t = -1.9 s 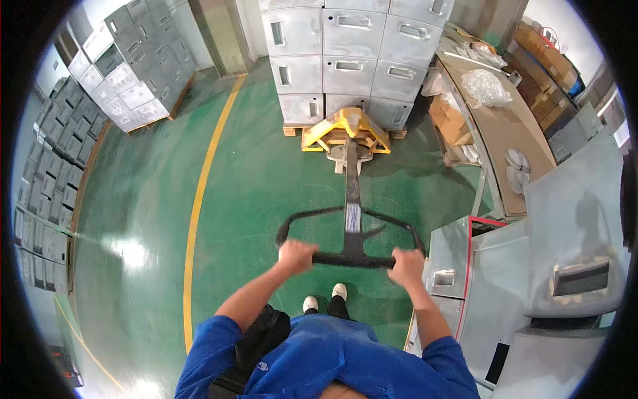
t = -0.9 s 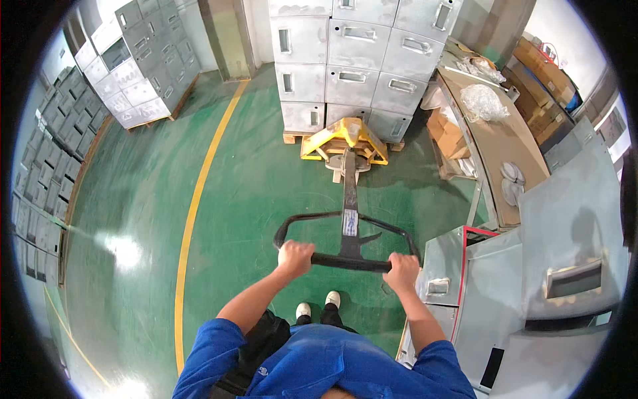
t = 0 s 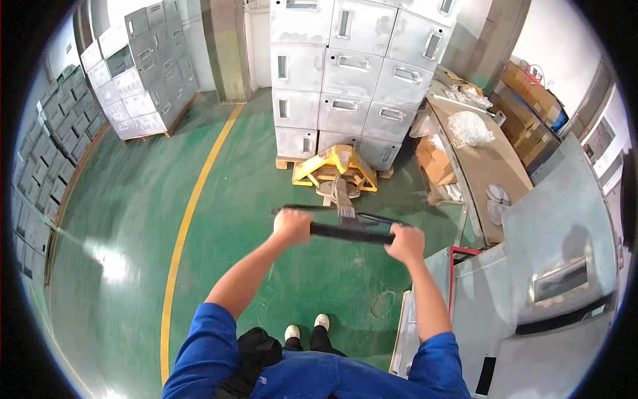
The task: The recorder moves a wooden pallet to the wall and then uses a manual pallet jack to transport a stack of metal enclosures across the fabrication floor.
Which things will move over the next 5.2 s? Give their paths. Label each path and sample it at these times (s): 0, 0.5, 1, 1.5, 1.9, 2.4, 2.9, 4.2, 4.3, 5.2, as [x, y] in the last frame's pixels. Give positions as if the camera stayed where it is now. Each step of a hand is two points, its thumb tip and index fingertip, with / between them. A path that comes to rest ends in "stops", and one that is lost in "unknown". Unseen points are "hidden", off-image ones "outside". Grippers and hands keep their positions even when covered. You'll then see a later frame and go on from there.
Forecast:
yellow manual pallet jack: [340, 183] [338, 184] [334, 176] [339, 176] [340, 182] [341, 175] [339, 185] [349, 172] [349, 171] [310, 200]
left hand: [306, 233]/[304, 227] [296, 315]/[296, 314] [313, 199]/[313, 190] [300, 260]/[299, 260] [291, 312]/[297, 306] [308, 198]/[308, 192] [290, 318]/[296, 310] [313, 185]/[314, 176] [309, 193]/[311, 184] [296, 297]/[298, 292]
right hand: [388, 244]/[394, 236] [356, 323]/[361, 320] [396, 212]/[404, 203] [380, 273]/[384, 269] [357, 322]/[361, 313] [398, 209]/[402, 203] [353, 326]/[359, 318] [397, 197]/[404, 187] [394, 205]/[401, 196] [360, 306]/[364, 300]

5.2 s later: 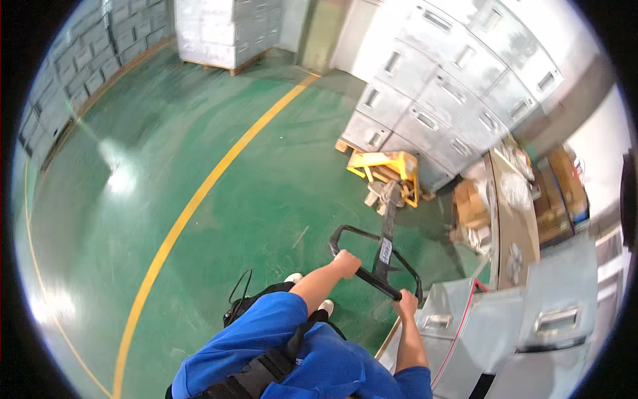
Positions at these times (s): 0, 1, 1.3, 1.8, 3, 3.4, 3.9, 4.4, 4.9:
yellow manual pallet jack: [393, 191] [363, 177] [363, 169] [378, 162] [365, 172] [337, 199] [297, 229] [275, 282] [282, 325]
stack of metal enclosures on wooden pallet: [442, 102] [407, 86] [413, 75] [437, 68] [441, 62] [424, 74] [402, 76] [383, 140] [381, 257]
left hand: [347, 272]/[349, 268] [337, 258]/[338, 255] [325, 246]/[329, 242] [307, 227]/[314, 225] [238, 219]/[245, 215] [216, 238]/[222, 234] [185, 253]/[192, 249] [175, 285]/[179, 279] [184, 315]/[186, 310]
right hand: [394, 298]/[399, 295] [381, 296]/[388, 291] [375, 288]/[382, 285] [362, 280]/[370, 279] [285, 286]/[296, 286] [257, 306]/[266, 306] [219, 322]/[227, 322] [214, 344]/[220, 343] [226, 367]/[232, 366]

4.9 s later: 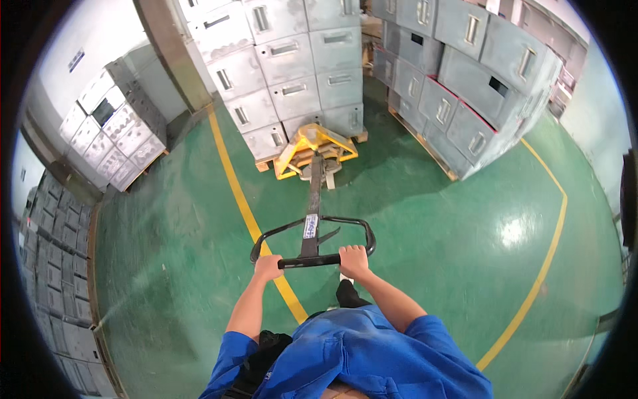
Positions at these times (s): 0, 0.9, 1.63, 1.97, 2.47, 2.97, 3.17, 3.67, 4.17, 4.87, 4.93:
yellow manual pallet jack: [317, 162] [407, 170] [423, 125] [418, 97] [410, 73] [414, 62] [407, 56] [401, 62] [404, 63] [420, 79] [423, 82]
stack of metal enclosures on wooden pallet: [288, 68] [398, 83] [406, 38] [392, 18] [374, 2] outside outside [359, 2] [370, 5] [393, 22] [395, 24]
left hand: [281, 270]/[279, 265] [377, 284]/[370, 280] [424, 231]/[416, 228] [439, 198]/[430, 196] [451, 161]/[443, 160] [465, 140]/[458, 139] [464, 134]/[458, 133] [462, 137]/[455, 135] [461, 136]/[455, 134] [472, 166]/[468, 164] [473, 168]/[470, 166]
right hand: [343, 261]/[344, 254] [426, 257]/[424, 253] [460, 188]/[458, 186] [467, 155]/[464, 152] [469, 118]/[465, 116] [473, 107]/[469, 103] [474, 106]/[468, 101] [474, 110]/[465, 102] [473, 113]/[465, 104] [483, 133]/[478, 126] [483, 136]/[478, 128]

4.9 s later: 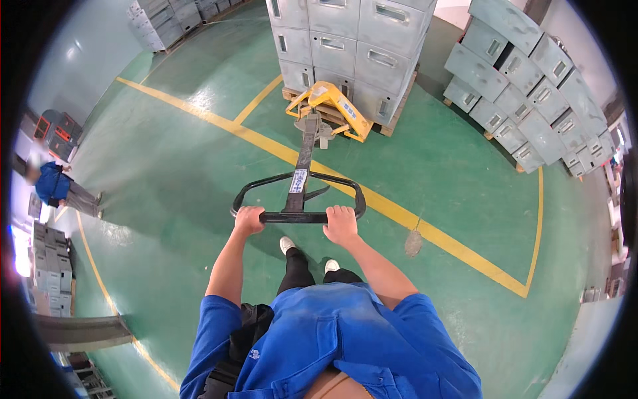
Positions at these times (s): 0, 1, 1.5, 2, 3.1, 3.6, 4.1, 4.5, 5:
yellow manual pallet jack: [312, 123] [352, 167] [414, 210] [430, 240] [436, 306] [436, 312] [331, 294] [284, 341] [311, 323]
stack of metal enclosures on wooden pallet: [341, 42] [405, 62] [488, 113] [512, 152] [536, 246] [542, 251] [506, 134] [257, 386] [404, 146]
left hand: [262, 222]/[260, 217] [287, 274]/[285, 268] [337, 312]/[335, 306] [352, 332]/[350, 327] [381, 361]/[381, 357] [386, 367]/[386, 364] [337, 366]/[336, 365] [329, 387]/[327, 383] [331, 379]/[330, 376]
right hand: [326, 225]/[331, 214] [357, 278]/[361, 266] [398, 306]/[405, 294] [410, 322]/[416, 312] [432, 347]/[439, 340] [437, 351]/[444, 344] [409, 350]/[415, 346] [404, 372]/[411, 367] [401, 359]/[409, 352]

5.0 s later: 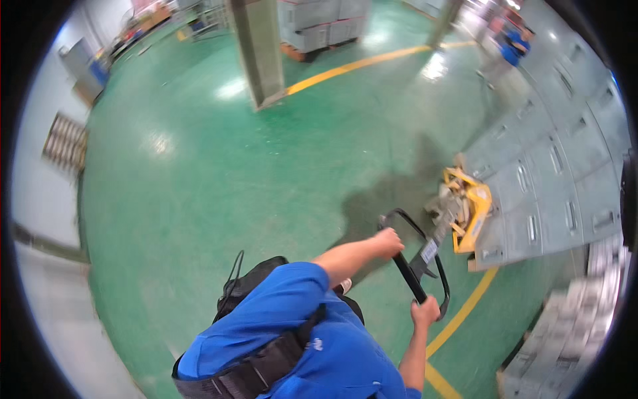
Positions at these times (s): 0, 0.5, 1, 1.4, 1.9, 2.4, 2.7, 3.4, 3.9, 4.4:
yellow manual pallet jack: [452, 210] [464, 216] [454, 267] [447, 313] [424, 349] [432, 350] [439, 346] [424, 373] [477, 371] [511, 352]
stack of metal enclosures on wooden pallet: [546, 175] [545, 183] [545, 234] [525, 287] [525, 325] [542, 313] [545, 305] [529, 344] [558, 321] [572, 290]
left hand: [388, 255]/[391, 252] [382, 254]/[388, 251] [357, 310]/[362, 307] [343, 350]/[350, 346] [335, 377]/[341, 373] [337, 378]/[341, 375] [334, 376]/[340, 373] [345, 387]/[347, 384] outside outside
right hand: [413, 303]/[424, 302] [411, 306]/[422, 305] [390, 350]/[402, 348] [382, 378]/[393, 376] [376, 397]/[387, 396] outside/[387, 397] outside/[382, 394] outside outside outside

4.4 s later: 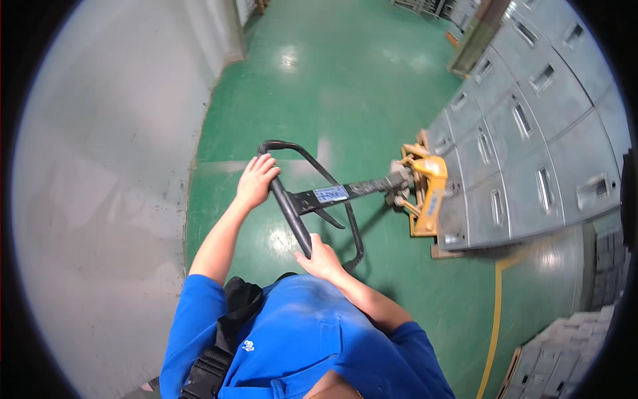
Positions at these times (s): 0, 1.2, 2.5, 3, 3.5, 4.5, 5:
yellow manual pallet jack: [401, 181] [435, 190] [379, 155] [399, 105] [411, 97] [438, 51] [438, 60]
stack of metal enclosures on wooden pallet: [513, 130] [546, 169] [492, 99] [479, 73] [472, 57] [477, 42] [465, 46]
left hand: [268, 178]/[276, 168] [290, 249]/[300, 241] [320, 245]/[335, 235] [393, 106]/[396, 87] [405, 62]/[411, 50] [495, 55]/[497, 50] [489, 54]/[491, 49]
right hand: [296, 251]/[311, 240] [372, 317]/[382, 302] [469, 308]/[476, 305] [548, 173]/[551, 165] [547, 147]/[551, 141] [423, 60]/[427, 63] [427, 57]/[428, 57]

